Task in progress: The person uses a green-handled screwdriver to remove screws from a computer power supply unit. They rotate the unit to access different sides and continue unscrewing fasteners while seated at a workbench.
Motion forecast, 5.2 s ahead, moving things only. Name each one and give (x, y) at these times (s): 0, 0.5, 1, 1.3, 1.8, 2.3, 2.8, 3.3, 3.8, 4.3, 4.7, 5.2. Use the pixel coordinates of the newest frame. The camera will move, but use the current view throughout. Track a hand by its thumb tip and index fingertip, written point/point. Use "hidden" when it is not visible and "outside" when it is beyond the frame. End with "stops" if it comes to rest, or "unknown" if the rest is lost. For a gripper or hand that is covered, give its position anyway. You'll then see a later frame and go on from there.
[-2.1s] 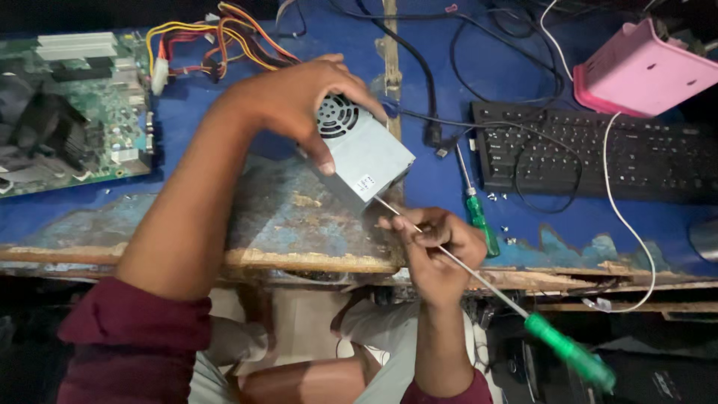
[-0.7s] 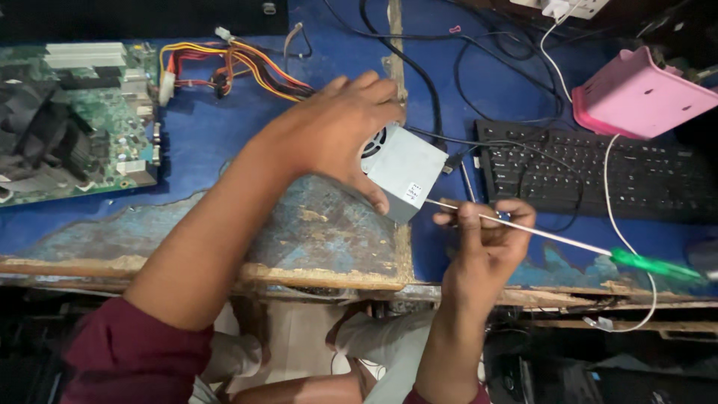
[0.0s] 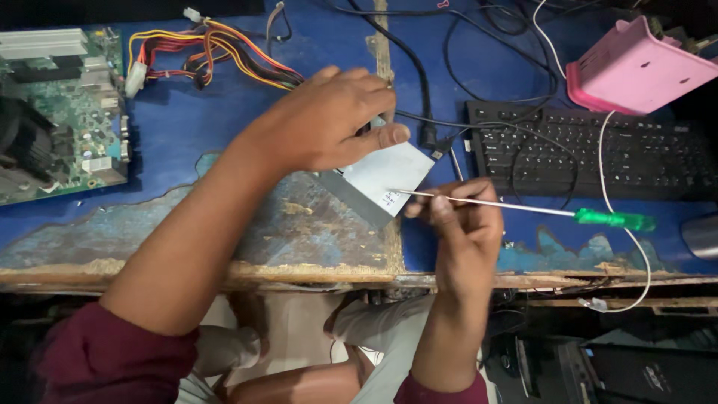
grey metal computer power supply unit: (370, 168) (351, 190) (356, 181) (354, 173) (336, 167) (322, 154) (311, 154) (317, 148) (313, 144) (301, 149) (296, 147) (294, 149)
long thin green-handled screwdriver: (527, 209) (579, 230) (536, 122) (425, 153) (406, 150) stops
left hand: (403, 141)/(378, 124) (404, 151)/(377, 139) (401, 141)/(365, 127) (378, 130)/(327, 117) (366, 128)/(307, 111) (363, 113)/(358, 79) (344, 117)/(345, 82) (341, 114)/(337, 89) (329, 104)/(316, 88) (320, 103)/(296, 96) (291, 104)/(274, 106) (294, 105)/(267, 108)
right hand: (443, 199)/(457, 197) (500, 203)/(518, 211) (463, 190)/(474, 174) (423, 193)/(442, 177) (393, 207)/(400, 187) (355, 199)/(375, 141) (349, 207)/(353, 162) (356, 195)/(355, 158) (366, 193)/(360, 194) (347, 195)/(345, 156) (357, 197)/(358, 160) (355, 198)/(362, 163)

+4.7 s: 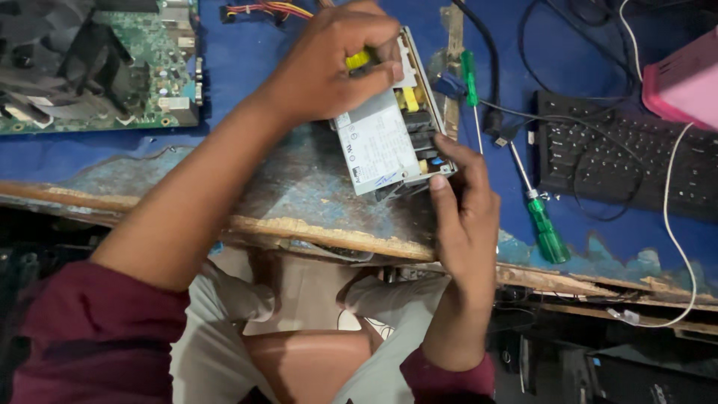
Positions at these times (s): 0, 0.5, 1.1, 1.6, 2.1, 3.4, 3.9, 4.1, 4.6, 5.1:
grey metal computer power supply unit: (384, 118) (381, 120) (385, 117) (399, 104) (411, 108) (390, 126) (391, 134) stops
long thin green-handled screwdriver: (479, 139) (479, 139) (479, 139) (479, 139) (479, 139) (479, 139) (479, 139) (479, 139) (479, 139) (491, 151)
left hand: (388, 73)/(371, 72) (393, 75)/(363, 73) (381, 58)/(384, 28) unknown
right hand: (435, 179)/(442, 142) (436, 179)/(446, 145) (385, 202)/(439, 135) (393, 175)/(456, 132) (454, 161)/(464, 133) (482, 158)/(488, 121) (472, 165)/(480, 139) (469, 169)/(487, 133) (490, 189)/(508, 175) (525, 200)/(531, 198)

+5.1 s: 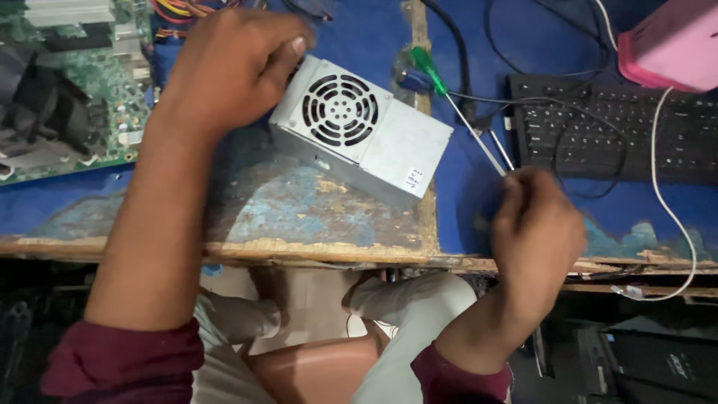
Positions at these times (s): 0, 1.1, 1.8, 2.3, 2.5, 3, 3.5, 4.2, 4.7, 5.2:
long thin green-handled screwdriver: (473, 132) (546, 153) (565, 156) (575, 177) (563, 218) (604, 178) (609, 193) (597, 155) (599, 175) (588, 184)
left hand: (295, 45)/(300, 45) (362, 138)/(368, 80) (362, 137)/(368, 81) (365, 137)/(368, 80) (364, 136)/(367, 77) (352, 177)/(376, 78) stops
right hand: (511, 179)/(516, 176) (485, 170)/(483, 171) (469, 172)/(476, 175) (462, 176)/(487, 180) (461, 178)/(486, 188) (463, 168)/(485, 177) (461, 176)/(483, 183) (465, 163)/(483, 176) (472, 162)/(488, 179) (466, 167)/(482, 183)

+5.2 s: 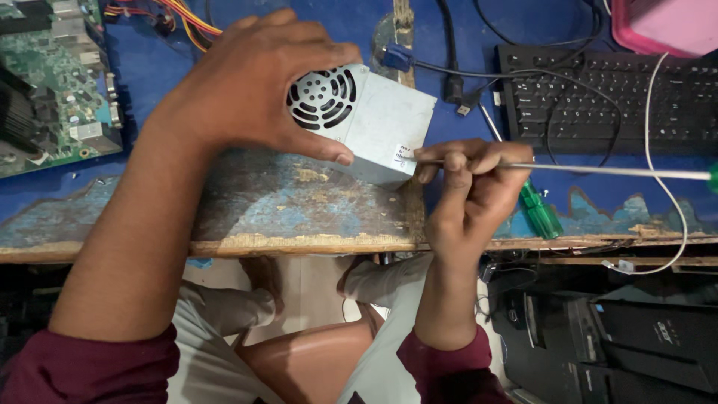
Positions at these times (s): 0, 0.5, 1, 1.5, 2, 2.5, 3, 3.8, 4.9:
long thin green-handled screwdriver: (589, 169) (585, 156) (580, 139) (584, 154) (596, 163) (603, 171) (599, 204) (604, 147) (598, 147)
right hand: (456, 151)/(474, 167) (457, 149)/(478, 164) (455, 146)/(476, 163) (463, 149)/(484, 162) (455, 155)/(478, 165) (450, 160)/(471, 168) (452, 170)/(466, 174) (458, 151)/(481, 160) (452, 150)/(477, 160)

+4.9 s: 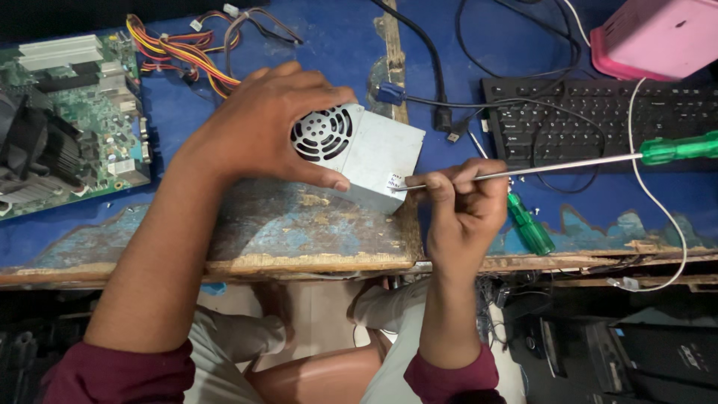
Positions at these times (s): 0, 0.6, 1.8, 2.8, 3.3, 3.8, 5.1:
grey metal computer power supply unit: (346, 150) (346, 150) (350, 139) (345, 142) (335, 149) (335, 149) (350, 165)
long thin green-handled screwdriver: (570, 165) (562, 159) (467, 142) (458, 126) stops
short green-handled screwdriver: (512, 196) (512, 196) (512, 196) (588, 185) (543, 243) (507, 231) (461, 285)
left hand: (333, 192)/(348, 98) (332, 193)/(346, 98) (380, 204)/(396, 190) (371, 199)/(400, 181) (369, 201)/(397, 170) (365, 215)/(394, 151) (338, 209)/(372, 110)
right hand: (438, 172)/(461, 180) (436, 170)/(459, 176) (472, 165)/(487, 156) (605, 213)/(641, 199) (595, 253)/outside (556, 233)/(675, 222) (502, 254)/(566, 250)

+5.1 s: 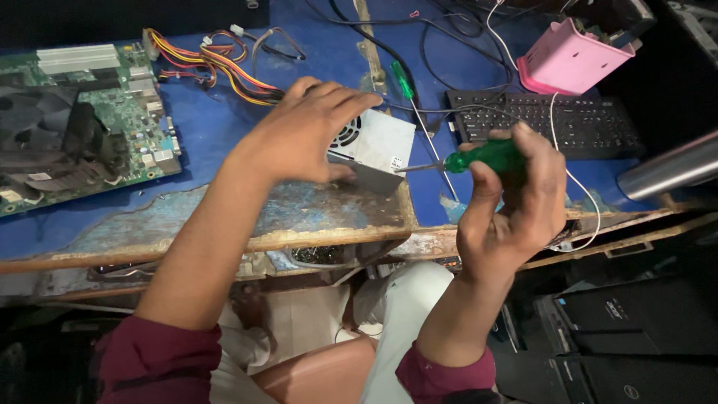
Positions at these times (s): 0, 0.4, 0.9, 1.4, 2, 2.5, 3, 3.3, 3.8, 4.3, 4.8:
short green-handled screwdriver: (466, 162) (439, 124) (447, 109) (501, 115) (477, 124) (480, 115) (481, 121) (474, 116) (476, 120) (504, 145) (468, 117)
left hand: (346, 179)/(373, 97) (299, 104)/(311, 92) (304, 90)/(318, 71) (431, 153)/(441, 152) (432, 156)/(441, 146) (435, 156)/(443, 149) (440, 166)/(442, 148) (430, 158)/(438, 151) (422, 156)/(440, 147) (425, 169)/(444, 158) (420, 165)/(438, 153)
right hand: (483, 152)/(519, 126) (457, 97)/(476, 77) (468, 85)/(470, 60) (495, 98)/(508, 65) (473, 82)/(507, 75) (481, 91)/(525, 66) (482, 81)/(527, 67) (524, 95)/(514, 79) (561, 115)/(550, 70) (616, 125)/(550, 141) (538, 101)/(501, 97)

